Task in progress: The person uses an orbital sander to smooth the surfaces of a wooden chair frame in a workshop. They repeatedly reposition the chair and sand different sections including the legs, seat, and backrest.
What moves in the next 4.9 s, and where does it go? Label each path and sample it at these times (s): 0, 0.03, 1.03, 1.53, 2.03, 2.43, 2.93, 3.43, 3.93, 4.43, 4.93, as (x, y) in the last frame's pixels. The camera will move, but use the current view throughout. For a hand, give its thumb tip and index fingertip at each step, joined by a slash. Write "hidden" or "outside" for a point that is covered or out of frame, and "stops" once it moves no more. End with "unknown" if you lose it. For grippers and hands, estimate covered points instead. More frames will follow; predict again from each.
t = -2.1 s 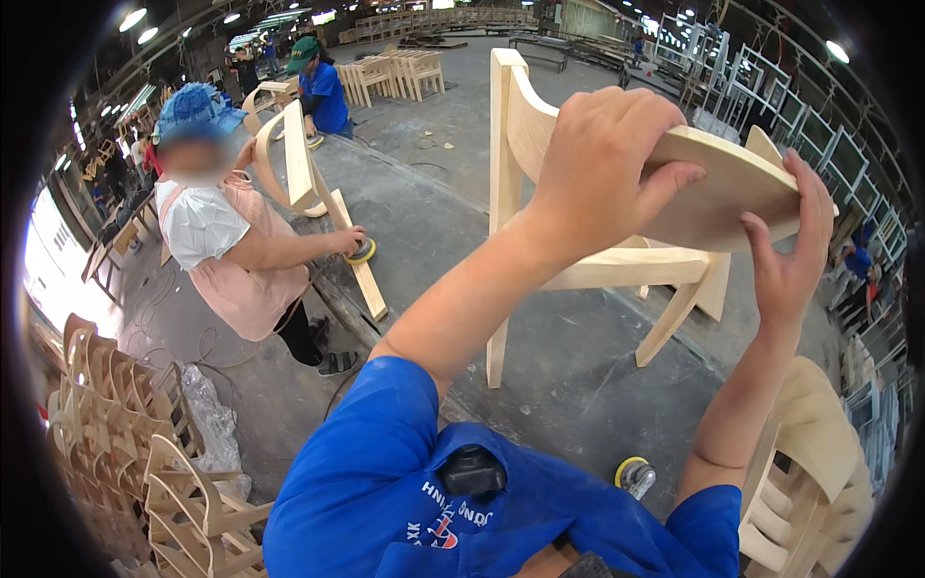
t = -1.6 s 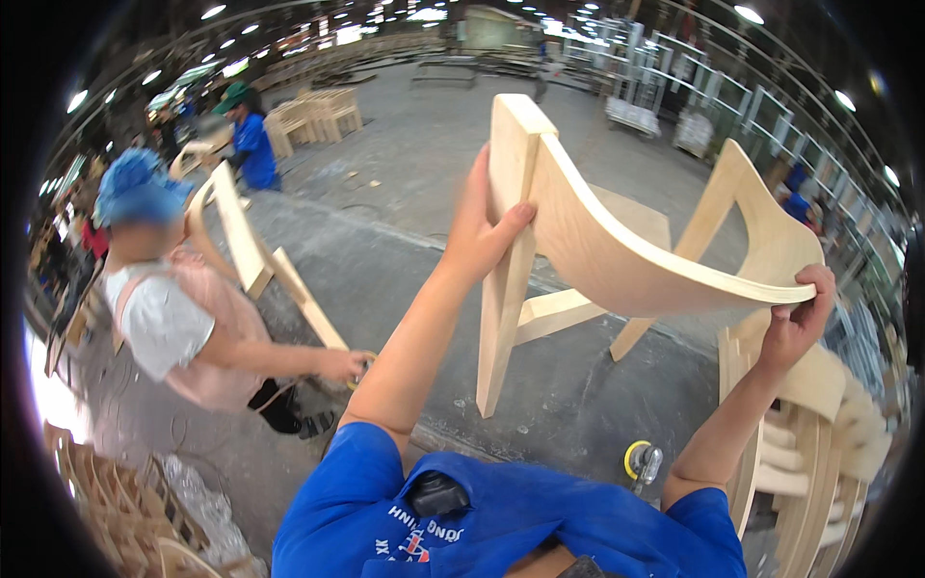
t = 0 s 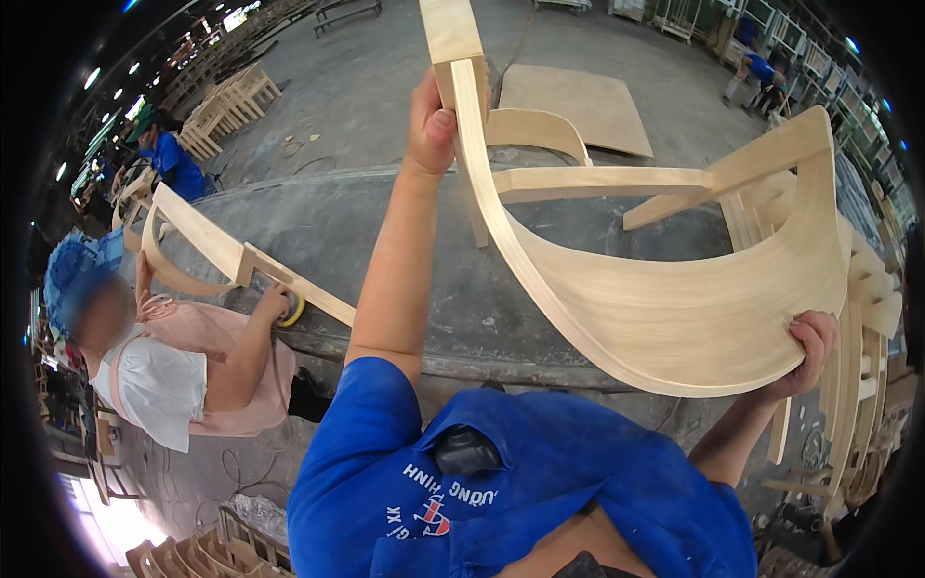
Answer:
wooden chair frame with curved backrest: (600, 182) (603, 183) (661, 167) (688, 170) (665, 162) (611, 157) (590, 132) (533, 100) (513, 94) (495, 108) (468, 169)
left hand: (440, 108)/(481, 70) (438, 108)/(481, 69) (401, 52)/(435, 50) (403, 58)/(427, 58) (390, 74)/(408, 73) (379, 83)/(387, 78) (589, 173)/(563, 142) (644, 254)/(617, 207) (525, 261)/(524, 220) (390, 166)/(333, 139) (346, 220)/(308, 200)
right hand: (777, 328)/(796, 321) (777, 329)/(795, 322) (772, 262)/(814, 241) (779, 231)/(847, 208) (792, 180)/(796, 152) (745, 151)/(733, 135) (730, 100)/(746, 69) outside (520, 11)/outside (397, 93)/(430, 31) (627, 125)/(621, 116)

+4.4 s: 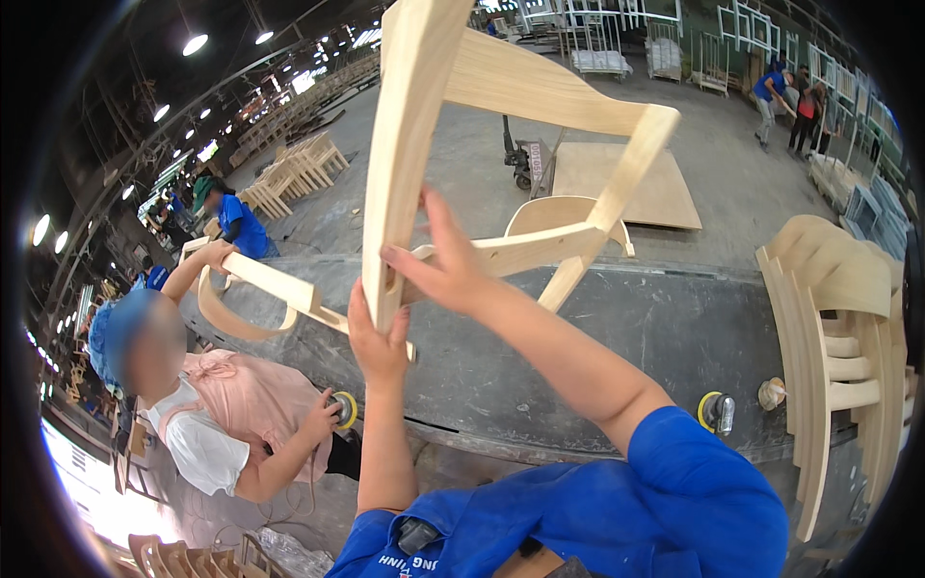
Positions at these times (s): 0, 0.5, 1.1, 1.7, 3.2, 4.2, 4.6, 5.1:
wooden chair frame with curved backrest: (513, 254) (495, 307) (580, 379) (578, 415) (630, 438) (593, 390) (574, 390) (571, 402)
left hand: (414, 312)/(361, 281) (375, 358)/(344, 329) (441, 400)/(437, 371) (301, 414)/(318, 338) (290, 458)/(320, 377) (358, 319)/(348, 290) (374, 316)/(347, 292) (376, 341)/(347, 309)
right hand: (410, 248)/(437, 177) (665, 236)/(660, 222) (781, 312)/(786, 286) (790, 347)/(795, 321) (781, 381)/(795, 354) (771, 316)/(770, 305) (786, 305)/(787, 289) (796, 321)/(797, 302)

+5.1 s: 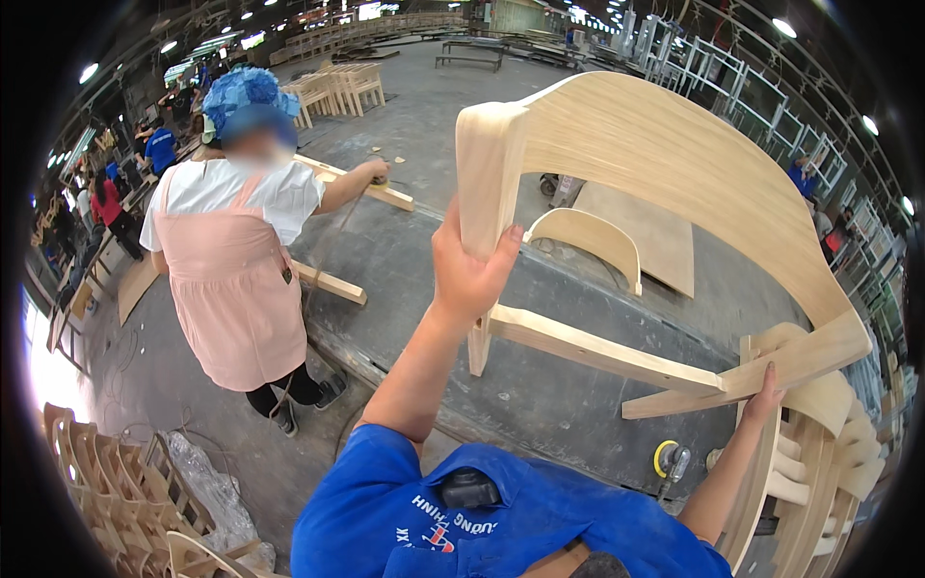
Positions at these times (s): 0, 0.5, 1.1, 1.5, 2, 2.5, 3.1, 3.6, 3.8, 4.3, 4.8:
wooden chair frame with curved backrest: (607, 355) (577, 385) (578, 401) (573, 406) (600, 413) (613, 442) (597, 421) (586, 420) (588, 425) stops
orbital sander with yellow pad: (672, 460) (672, 460) (672, 460) (672, 460) (672, 460) (670, 452) (595, 499) (557, 521) (546, 524) (536, 530) (519, 559)
left hand: (515, 226)/(493, 190) (455, 335)/(448, 288) (462, 377)/(439, 326) (455, 401)/(431, 336) (499, 423)/(478, 356) (454, 459)/(455, 415) (449, 434)/(446, 388) (431, 393)/(433, 356) (432, 400)/(436, 361) (434, 406)/(434, 364) (438, 395)/(439, 360)
right hand: (770, 365)/(772, 354) (740, 456)/(745, 437) (740, 466)/(742, 447) (737, 472)/(742, 451) (698, 444)/(725, 423) (659, 460)/(688, 444) (595, 502)/(620, 481) (546, 535)/(578, 506) (531, 537)/(568, 510) (521, 552)/(561, 522) (508, 575)/(551, 561)

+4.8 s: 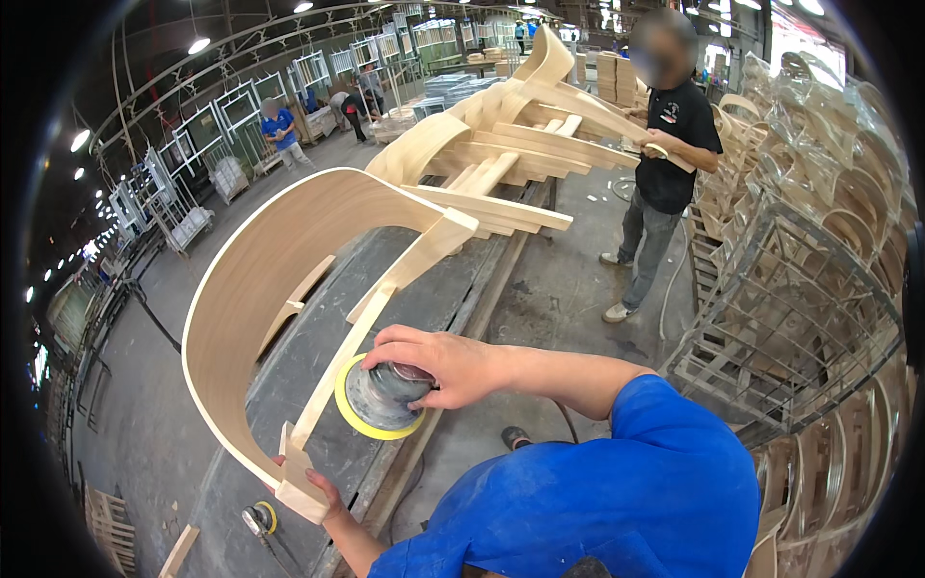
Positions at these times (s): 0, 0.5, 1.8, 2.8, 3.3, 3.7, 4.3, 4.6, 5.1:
wooden chair frame with curved backrest: (341, 358) (340, 364) (317, 405) (309, 396) (259, 365) (253, 328) (253, 320) (248, 318) (251, 340)
orbital sander with yellow pad: (383, 393) (367, 413) (313, 533) (292, 560) (422, 346) (440, 314) (413, 300) (411, 298) (399, 300)
left hand: (308, 471)/(277, 462) (315, 476)/(282, 468) (329, 467)/(293, 471) (299, 449)/(252, 447) (201, 400)/(169, 397) (153, 378)/(152, 378) (140, 370)/(139, 371) (138, 366)/(139, 365) (122, 391)/(126, 388)
right hand: (421, 406)/(372, 364) (408, 437)/(349, 387) (374, 515)/(308, 541) (364, 491)/(291, 504) (451, 341)/(424, 312) (450, 316)/(435, 295) (421, 304)/(408, 286) (414, 298)/(401, 277) (327, 241)/(312, 250)

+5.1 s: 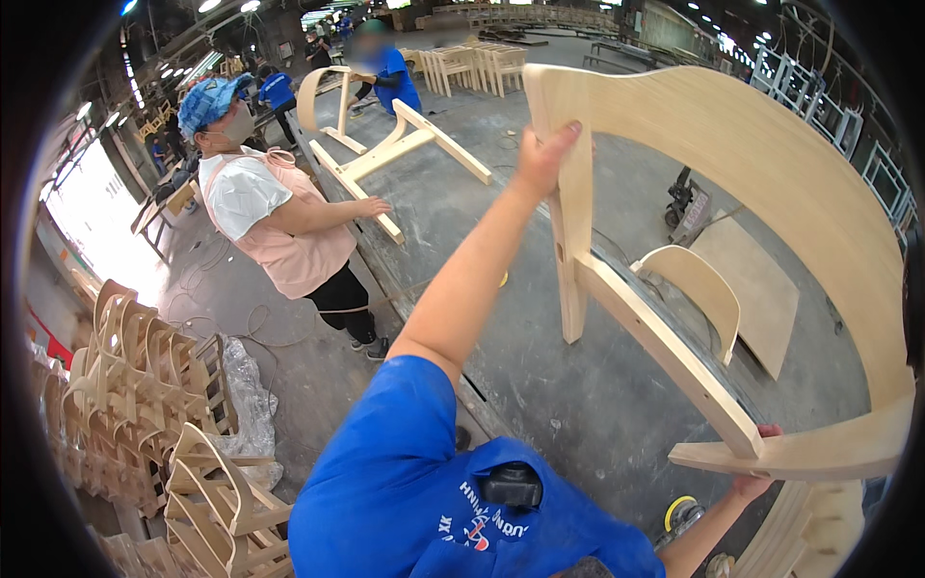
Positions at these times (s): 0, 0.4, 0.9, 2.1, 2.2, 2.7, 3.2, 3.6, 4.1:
wooden chair frame with curved backrest: (672, 354) (656, 307) (560, 245) (521, 269) (517, 266) (513, 262) (527, 277) (527, 283) (538, 301)
left hand: (573, 125)/(584, 130) (603, 147)/(559, 96) (592, 233)/(621, 205) (429, 247)/(452, 205) (429, 242)/(450, 209) (430, 251)/(450, 259) (443, 317)/(449, 313) (438, 292)/(440, 286) (425, 267)/(425, 264)
right hand: (776, 455)/(775, 424) (763, 412)/(759, 383) (617, 444)/(580, 408) (521, 376)/(526, 366) (507, 361)/(515, 353) (497, 353)/(505, 351) (534, 388)/(545, 383) (531, 396)/(540, 389) (536, 417)/(543, 407)

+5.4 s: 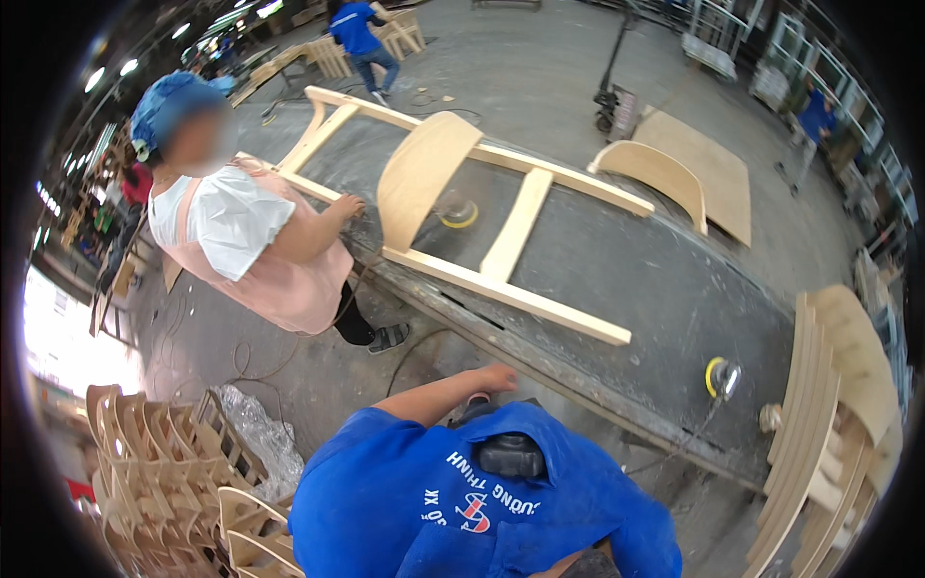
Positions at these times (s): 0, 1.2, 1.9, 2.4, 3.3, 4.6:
wooden chair frame with curved backrest: (824, 491) (824, 491) (824, 491) (824, 491) (833, 504) (706, 213)
left hand: (514, 390)/(515, 380) (648, 398)/(655, 392) (670, 385)/(667, 375) (689, 384)/(684, 372) (790, 307)/(795, 274) (618, 332)/(594, 327)
right hand: (585, 464)/(583, 464) (666, 452)/(663, 452) (789, 420)/(790, 420) (788, 422)/(789, 422) (848, 500)/(846, 498) (742, 256)/(747, 238)

